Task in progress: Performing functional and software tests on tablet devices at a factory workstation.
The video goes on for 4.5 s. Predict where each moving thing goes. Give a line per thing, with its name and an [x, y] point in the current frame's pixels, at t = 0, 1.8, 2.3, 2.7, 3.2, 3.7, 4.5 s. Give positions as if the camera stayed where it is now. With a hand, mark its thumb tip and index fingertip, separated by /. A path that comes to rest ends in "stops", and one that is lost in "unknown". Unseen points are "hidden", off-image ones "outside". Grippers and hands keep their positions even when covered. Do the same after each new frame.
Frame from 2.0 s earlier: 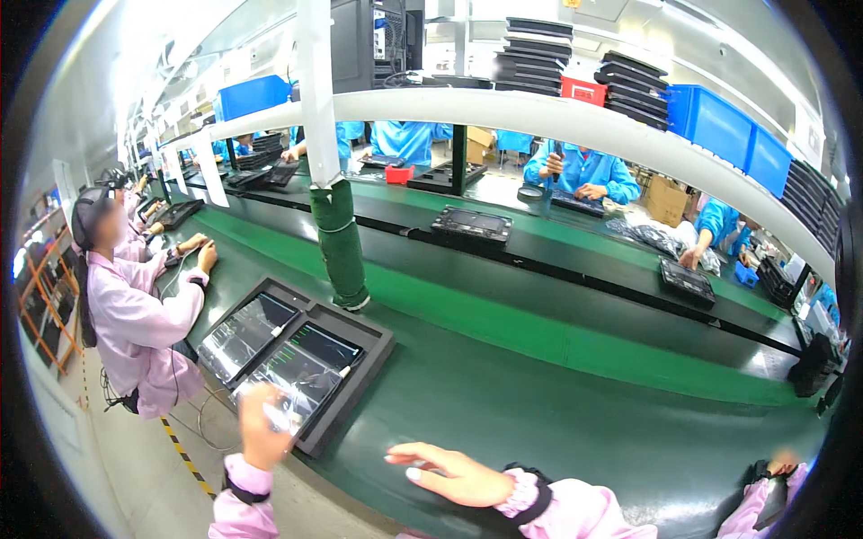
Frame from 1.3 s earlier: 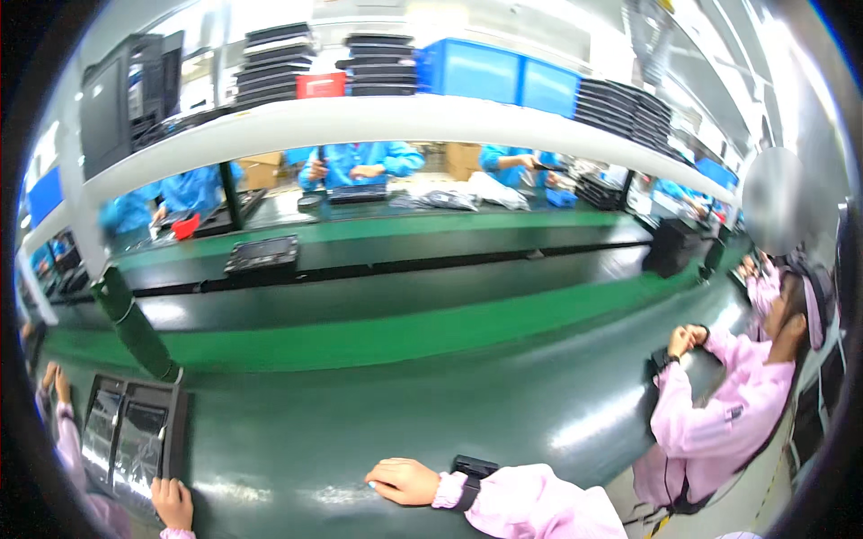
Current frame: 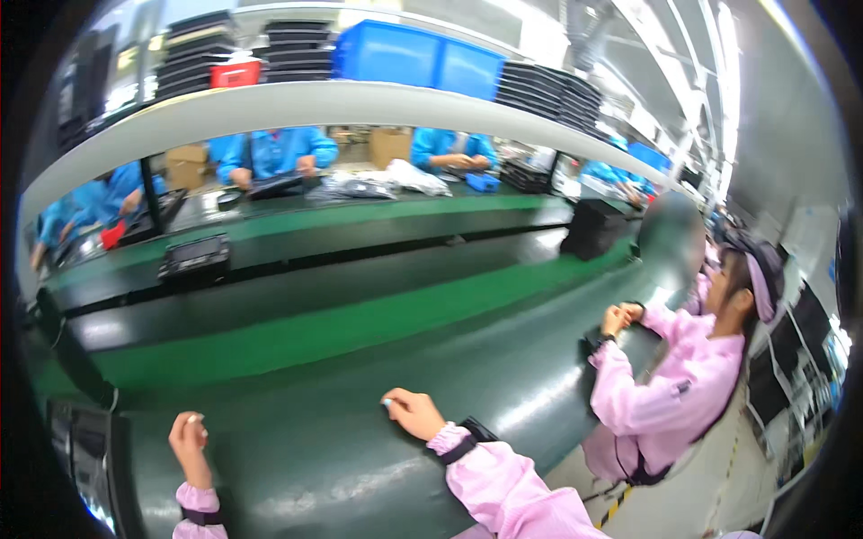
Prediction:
left hand: [190, 418]/[199, 422] [242, 450]/[231, 451] [339, 386]/[335, 389] [338, 390]/[336, 393] [338, 400]/[335, 403] stops
right hand: [387, 402]/[384, 400] [541, 364]/[540, 355] [390, 376]/[388, 375] [407, 364]/[396, 372] [402, 376]/[393, 385] [413, 374]/[403, 381] [582, 335]/[581, 330]

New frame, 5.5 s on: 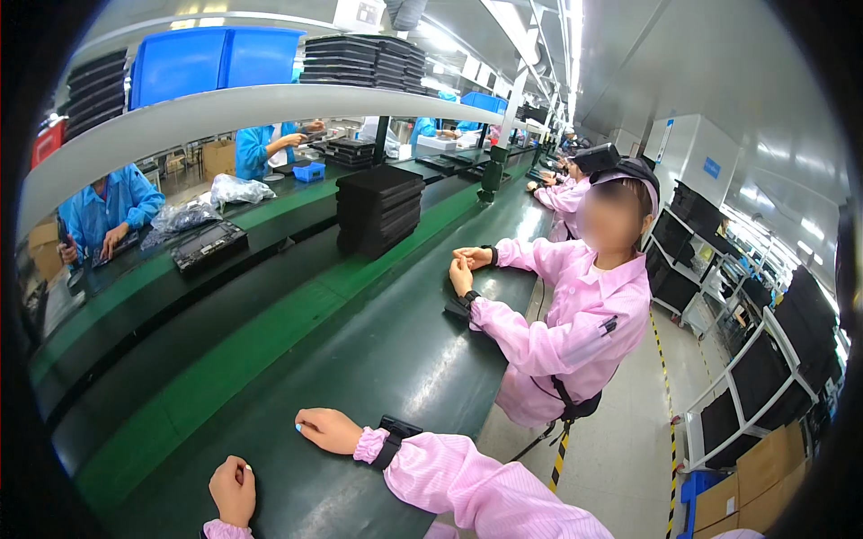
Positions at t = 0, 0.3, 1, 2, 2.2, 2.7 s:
right hand: [301, 428]/[301, 423] [302, 431]/[303, 426] [405, 340]/[403, 346] [305, 438]/[310, 436] [303, 435]/[307, 432] [306, 430]/[308, 427]

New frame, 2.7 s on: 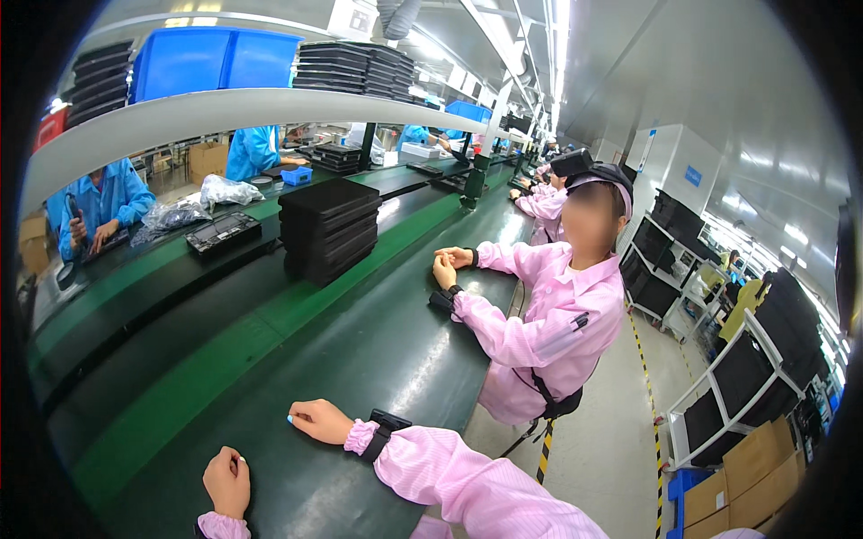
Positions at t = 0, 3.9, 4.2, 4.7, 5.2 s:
right hand: [292, 420]/[294, 417] [315, 409]/[315, 409] [309, 406]/[310, 408] [314, 402]/[315, 405] [309, 411]/[310, 409]

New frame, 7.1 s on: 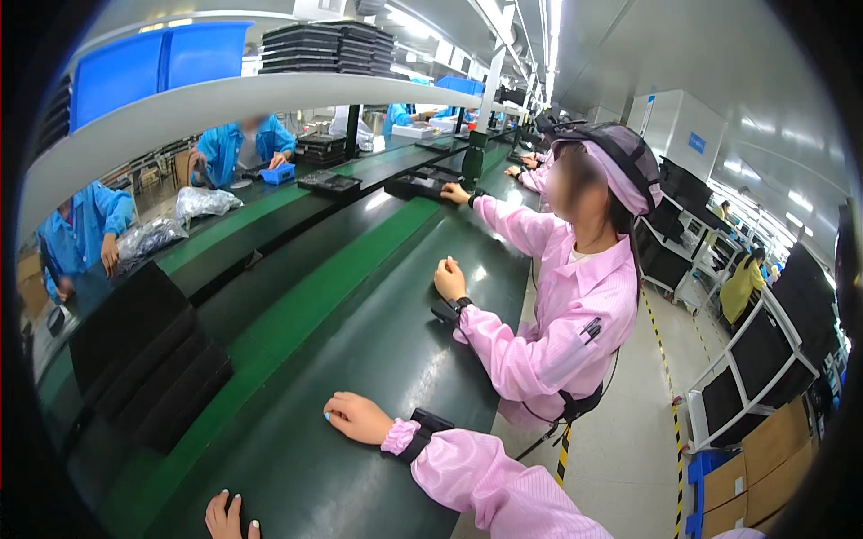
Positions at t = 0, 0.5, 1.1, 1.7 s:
left hand: [254, 526]/[236, 500] [249, 517]/[233, 491] [230, 495]/[216, 470] unknown
right hand: [330, 417]/[329, 412] [442, 329]/[439, 333] [562, 532]/[547, 526] [575, 538]/outside

